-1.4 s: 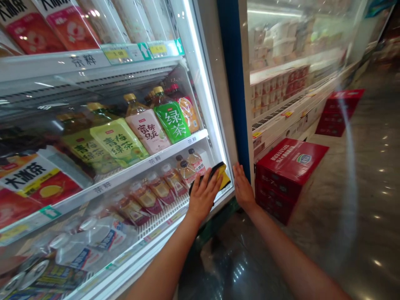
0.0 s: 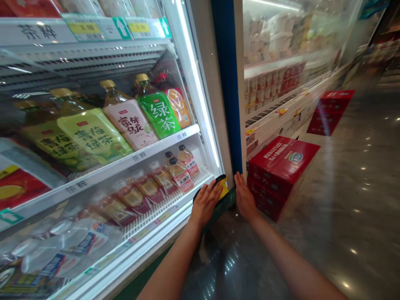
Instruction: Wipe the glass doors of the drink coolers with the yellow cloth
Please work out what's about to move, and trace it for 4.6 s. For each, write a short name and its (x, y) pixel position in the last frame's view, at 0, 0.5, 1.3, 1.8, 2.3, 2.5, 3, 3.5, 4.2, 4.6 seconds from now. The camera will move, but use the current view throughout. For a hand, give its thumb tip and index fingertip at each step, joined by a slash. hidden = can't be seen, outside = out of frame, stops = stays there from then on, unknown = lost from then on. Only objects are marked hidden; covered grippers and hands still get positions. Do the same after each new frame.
yellow cloth with black trim: (214, 188) (193, 210) (158, 236) (132, 264) (94, 299) outside outside outside outside outside
left hand: (213, 196)/(224, 186) (191, 218)/(202, 207) (155, 245)/(169, 232) (130, 273)/(142, 258) outside/(105, 295) outside outside outside outside outside
right hand: (239, 188)/(235, 174) (222, 198)/(216, 184) (189, 222)/(173, 214) (165, 244)/(138, 244) (145, 264)/(107, 278) (140, 267)/(104, 277) (99, 295)/outside outside outside outside

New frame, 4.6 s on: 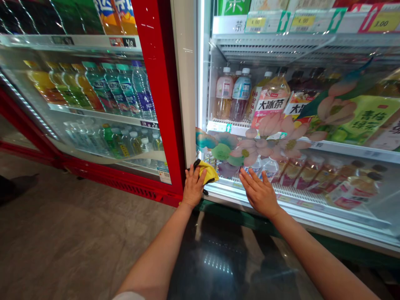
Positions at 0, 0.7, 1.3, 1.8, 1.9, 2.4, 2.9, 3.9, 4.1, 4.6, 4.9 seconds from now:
yellow cloth with black trim: (204, 173) (201, 176) (224, 190) (242, 193) (249, 192) (268, 198) (294, 197) (365, 208) (364, 209) (378, 221) (397, 216)
left hand: (201, 179)/(206, 167) (194, 186)/(206, 176) (218, 192)/(231, 192) (238, 197)/(250, 197) (243, 197)/(255, 197) (260, 201)/(274, 203) (284, 200)/(303, 203) (351, 210)/(380, 214) (351, 212)/(382, 218) (375, 226)/(395, 230) (384, 222)/outside
right hand: (247, 187)/(238, 175) (256, 193)/(246, 182) (280, 211)/(265, 199) (294, 217)/(280, 202) (296, 217)/(283, 202) (314, 227)/(298, 209) (331, 234)/(316, 213) (383, 240)/(394, 220) (394, 243)/outside outside outside

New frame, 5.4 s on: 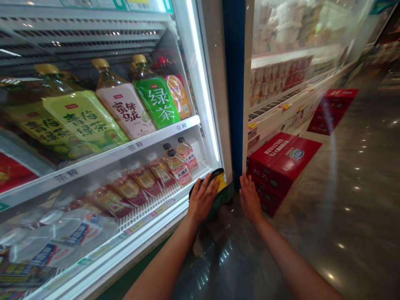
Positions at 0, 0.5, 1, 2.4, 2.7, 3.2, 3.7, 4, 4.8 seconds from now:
yellow cloth with black trim: (212, 183) (215, 175) (210, 164) (206, 139) (190, 160) (183, 167) (166, 171) (128, 192) (49, 222)
left hand: (211, 192)/(221, 181) (212, 184)/(224, 173) (210, 173)/(221, 162) (189, 166)/(195, 145) (157, 181)/(154, 159) (130, 205)/(113, 185) (101, 225)/(63, 212) (74, 239)/(12, 235) outside
right hand: (242, 190)/(242, 175) (242, 187)/(241, 173) (237, 179)/(237, 163) (200, 149)/(208, 131) (183, 171)/(176, 157) (174, 179)/(161, 167) (158, 183)/(143, 169) (124, 211)/(97, 201) (42, 245)/(3, 235)

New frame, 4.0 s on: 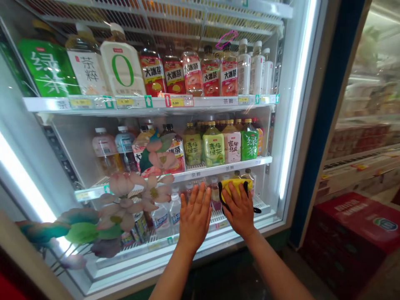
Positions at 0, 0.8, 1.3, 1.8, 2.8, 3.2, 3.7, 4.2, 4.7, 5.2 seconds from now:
yellow cloth with black trim: (236, 190) (210, 190) (184, 196) (145, 211) (98, 239) (74, 245) (39, 229) outside outside (67, 171)
left hand: (212, 206)/(210, 189) (179, 219)/(170, 200) (153, 231)/(139, 211) (115, 246)/(94, 231) (52, 274)/(12, 263) (27, 281)/outside outside outside unknown
right hand: (226, 203)/(224, 189) (199, 202)/(195, 188) (171, 210)/(169, 194) (136, 228)/(125, 214) (91, 259)/(63, 254) (62, 268)/(30, 266) (23, 258)/outside outside outside (66, 195)/(29, 182)

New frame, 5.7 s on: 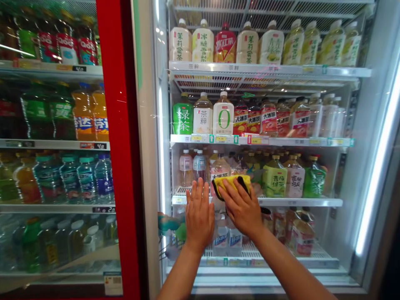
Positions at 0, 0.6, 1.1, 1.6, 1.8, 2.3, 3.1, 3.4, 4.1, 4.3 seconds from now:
yellow cloth with black trim: (233, 186) (273, 185) (307, 179) (339, 172) (325, 181) (353, 183) (389, 175) (399, 157) (383, 156) (375, 130)
left hand: (209, 202)/(208, 184) (246, 201)/(248, 182) (272, 197)/(278, 178) (298, 195)/(307, 176) (311, 196)/(320, 176) (338, 196)/(352, 177) (372, 187)/(379, 165) (375, 182)/(383, 159) (352, 175)/(360, 152) (338, 167)/(347, 144)
right hand: (227, 201)/(220, 187) (264, 197)/(258, 183) (294, 189)/(293, 173) (323, 182)/(325, 164) (319, 191)/(312, 176) (345, 192)/(342, 177) (373, 185)/(377, 167) (382, 170)/(383, 151) (369, 167)/(365, 152) (356, 145)/(362, 125)

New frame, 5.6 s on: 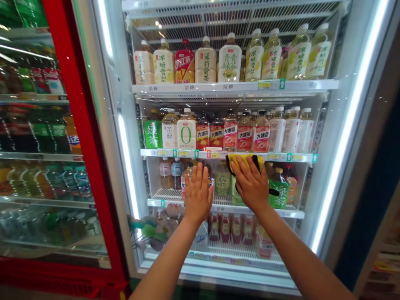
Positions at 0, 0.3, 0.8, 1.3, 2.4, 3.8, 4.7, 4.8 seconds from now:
yellow cloth with black trim: (246, 165) (207, 166) (190, 178) (181, 181) (146, 164) (109, 149) (138, 129) (145, 147)
left hand: (211, 185)/(206, 167) (189, 185)/(182, 168) (168, 190)/(158, 174) (159, 189)/(148, 174) (127, 190)/(112, 174) (109, 183)/(92, 168) (124, 167)/(108, 150) (127, 169)/(112, 152)
right hand: (237, 177)/(230, 162) (202, 178)/(193, 164) (186, 187)/(175, 176) (176, 191)/(168, 181) (143, 178)/(132, 164) (107, 160)/(96, 153) (137, 143)/(121, 127) (141, 159)/(129, 145)

